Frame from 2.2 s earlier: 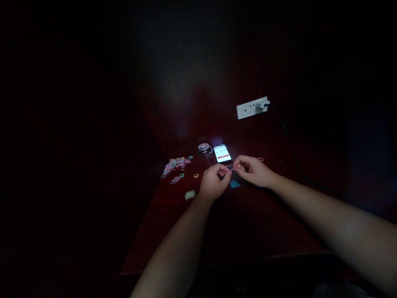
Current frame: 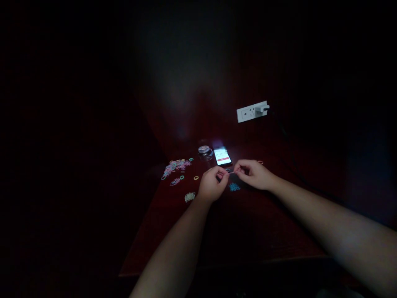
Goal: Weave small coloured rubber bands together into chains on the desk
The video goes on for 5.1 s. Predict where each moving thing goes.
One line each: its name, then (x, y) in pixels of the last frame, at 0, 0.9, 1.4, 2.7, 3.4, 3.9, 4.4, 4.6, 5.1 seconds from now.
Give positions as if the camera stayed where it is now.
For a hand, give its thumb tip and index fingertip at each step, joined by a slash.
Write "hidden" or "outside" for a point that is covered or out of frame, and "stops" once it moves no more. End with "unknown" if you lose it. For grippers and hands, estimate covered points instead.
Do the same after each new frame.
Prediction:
short woven rubber band chain: (231, 173) (245, 169) (245, 169) hidden hidden hidden hidden hidden hidden
left hand: (227, 175)/(227, 176) (226, 176)/(225, 177) (226, 176)/(226, 177) (173, 190)/(174, 189) (175, 180)/(176, 181) stops
right hand: (235, 174)/(235, 176) (257, 173)/(257, 173) (255, 172)/(261, 177) (237, 167)/(249, 171) stops

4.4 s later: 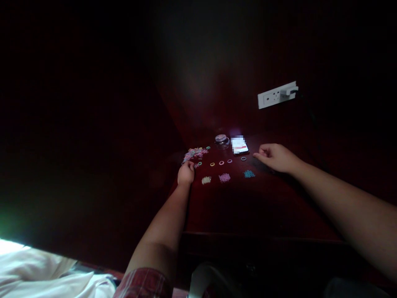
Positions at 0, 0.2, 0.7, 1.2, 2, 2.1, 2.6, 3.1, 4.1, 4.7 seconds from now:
small pink and blue linked rubber bands: (194, 166) (194, 166) (194, 166) (235, 154) (245, 162) stops
left hand: (193, 165)/(194, 165) (193, 166)/(195, 165) (194, 165)/(196, 164) (232, 155)/(231, 154) (241, 163)/(242, 159) (242, 163)/(242, 160) (241, 163)/(242, 163) stops
right hand: (254, 155)/(265, 159) (254, 156)/(265, 159) (254, 156)/(265, 160) (248, 164)/(247, 160) (247, 164)/(248, 166) stops

